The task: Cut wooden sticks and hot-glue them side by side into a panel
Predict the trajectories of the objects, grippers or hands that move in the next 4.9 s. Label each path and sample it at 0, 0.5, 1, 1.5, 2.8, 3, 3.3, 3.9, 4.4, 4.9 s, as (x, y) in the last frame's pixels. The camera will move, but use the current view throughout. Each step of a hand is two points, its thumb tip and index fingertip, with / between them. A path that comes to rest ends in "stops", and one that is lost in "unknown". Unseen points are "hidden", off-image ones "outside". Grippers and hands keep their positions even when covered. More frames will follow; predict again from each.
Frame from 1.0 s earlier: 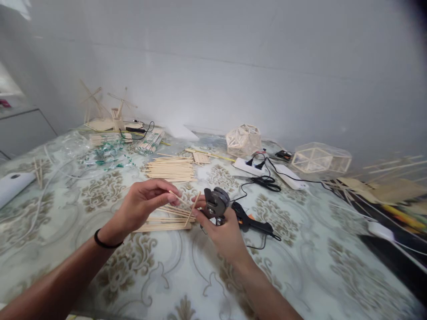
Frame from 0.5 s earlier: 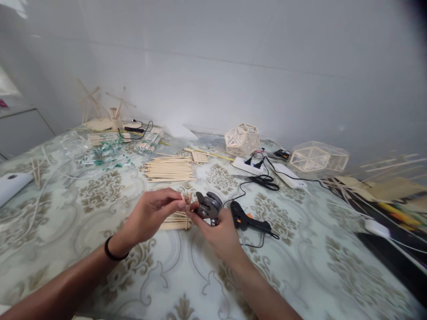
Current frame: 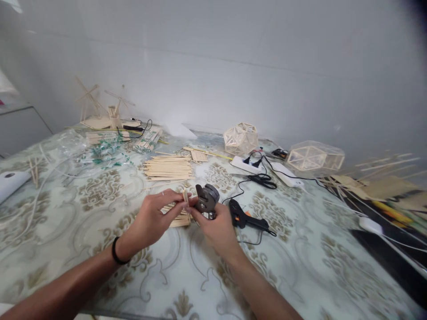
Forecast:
dark metal cutting shears: (207, 199) (219, 200) (218, 199) (216, 196) (202, 174) (198, 173) (195, 175) (204, 185) (195, 194) (194, 194)
short wooden stick: (187, 200) (193, 199) (193, 199) (192, 200) (180, 209) (180, 209) (182, 210) (181, 208) (184, 205) (184, 205)
left hand: (185, 203)/(189, 207) (184, 200)/(185, 201) (184, 206)/(187, 207) (186, 219)/(179, 220) (185, 206)/(183, 211) (184, 204)/(186, 213) (185, 206)/(187, 215) (184, 200)/(191, 203) (181, 204)/(187, 212) (183, 204)/(187, 212)
right hand: (186, 206)/(187, 204) (190, 203)/(190, 204) (191, 203)/(191, 204) (188, 203)/(189, 205) (183, 190)/(183, 196) (184, 192)/(184, 194) (186, 191)/(188, 197) (204, 189)/(204, 191) (211, 189)/(200, 181) (211, 189)/(201, 183)

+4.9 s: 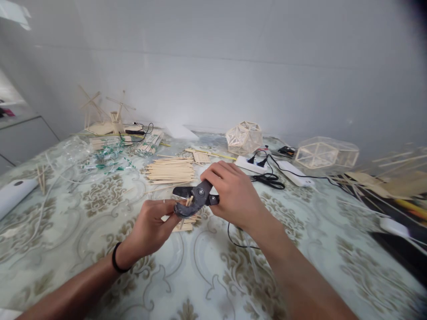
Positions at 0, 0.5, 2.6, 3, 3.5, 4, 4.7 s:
dark metal cutting shears: (195, 198) (195, 198) (204, 188) (205, 188) (209, 186) (205, 191) (204, 190)
thin wooden stick: hidden hidden hidden hidden (147, 177) (169, 186) (182, 203)
left hand: (184, 209)/(189, 217) (181, 210)/(189, 217) (170, 195)/(170, 186) (153, 188)/(150, 180) (155, 183)/(153, 176) (157, 179)/(157, 182) (184, 205)/(186, 205)
right hand: (212, 192)/(202, 186) (213, 192)/(202, 187) (192, 195)/(212, 203) (196, 197)/(212, 204) (196, 196)/(214, 203) (191, 199)/(206, 206) (184, 201)/(192, 209)

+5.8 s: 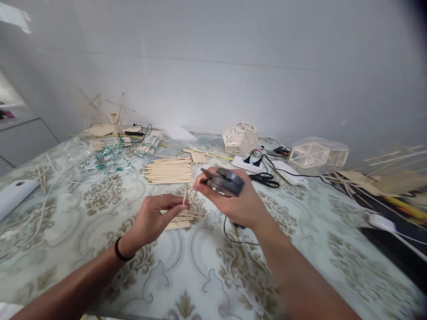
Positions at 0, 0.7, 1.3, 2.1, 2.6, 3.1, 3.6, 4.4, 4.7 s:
dark metal cutting shears: (223, 182) (208, 184) (211, 186) (206, 191) (203, 185) (192, 192) (194, 190) (218, 172) (209, 185)
short wooden stick: (184, 201) (183, 205) (182, 211) stops
thin wooden stick: (194, 195) (186, 200) (185, 204) (185, 202) (185, 201) (187, 195) (187, 198) (186, 202) (185, 204)
right hand: (195, 187)/(202, 190) (187, 195)/(190, 200) (188, 196)/(189, 201) (187, 199)/(191, 201) (217, 187)/(205, 180) (208, 188)/(198, 182) (208, 189)/(203, 186) (199, 180)/(208, 191) (189, 194)/(196, 202)

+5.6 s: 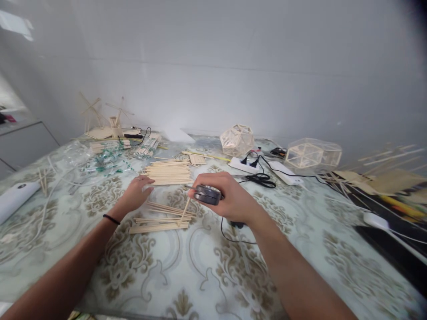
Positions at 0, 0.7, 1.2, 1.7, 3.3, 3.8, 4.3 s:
dark metal cutting shears: (207, 194) (204, 195) (198, 195) (201, 198) (200, 219) (220, 222) (215, 222)
short wooden stick: (185, 209) (186, 209) hidden hidden hidden (185, 223) (182, 223)
thin wooden stick: hidden (146, 170) (176, 167) (184, 190) (181, 206) (188, 204) (185, 205)
left hand: (157, 188)/(156, 180) (152, 174)/(149, 168) (176, 168)/(174, 165) (172, 189)/(173, 197) (182, 233)/(184, 225) (180, 237)/(179, 232) (176, 229)/(176, 223)
right hand: (192, 196)/(202, 202) (198, 196)/(205, 201) (198, 196)/(195, 199) (187, 198)/(188, 201) (186, 209)/(183, 211) (193, 207)/(186, 209) (189, 208)/(182, 211)

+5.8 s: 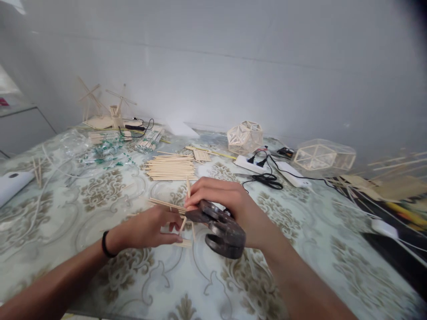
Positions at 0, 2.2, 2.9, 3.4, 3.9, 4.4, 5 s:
dark metal cutting shears: (219, 228) (189, 225) (187, 226) (195, 222) (208, 198) (193, 207) (191, 209)
short wooden stick: (182, 227) hidden hidden hidden (182, 217) stops
thin wooden stick: (191, 212) (184, 204) (186, 206) (186, 210) stops
left hand: (184, 238)/(181, 231) (173, 223)/(181, 232) unknown
right hand: (194, 213)/(190, 217) (199, 210)/(178, 205) (201, 213)/(186, 211) (201, 216)/(187, 217) (219, 196)/(204, 188) (212, 201)/(199, 193) (210, 201)/(199, 196)

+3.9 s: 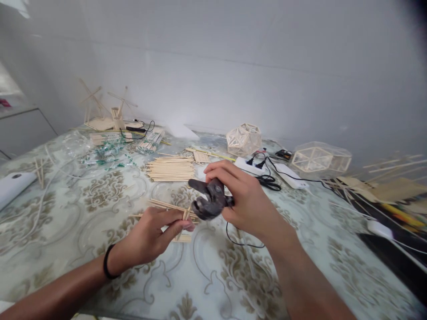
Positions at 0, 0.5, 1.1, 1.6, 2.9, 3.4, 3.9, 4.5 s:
dark metal cutting shears: (209, 198) (194, 208) (192, 209) (196, 207) (207, 214) (218, 191) (201, 177) (190, 168)
short wooden stick: (184, 217) (184, 215) (183, 215) hidden (183, 227) (185, 215) (180, 225) (177, 218)
thin wooden stick: (187, 214) (188, 212) (187, 211) hidden (174, 209) hidden hidden hidden
left hand: (187, 221)/(189, 232) (182, 221)/(191, 230) (182, 220)/(191, 233) (184, 222)/(190, 232) (178, 212)/(179, 204) (189, 225)/(191, 236) (190, 228)/(186, 234) (187, 225)/(185, 229)
right hand: (220, 196)/(205, 189) (213, 202)/(200, 194) (211, 202)/(200, 197) (204, 191)/(209, 200) (195, 215)/(199, 218) (193, 198)/(196, 201) unknown

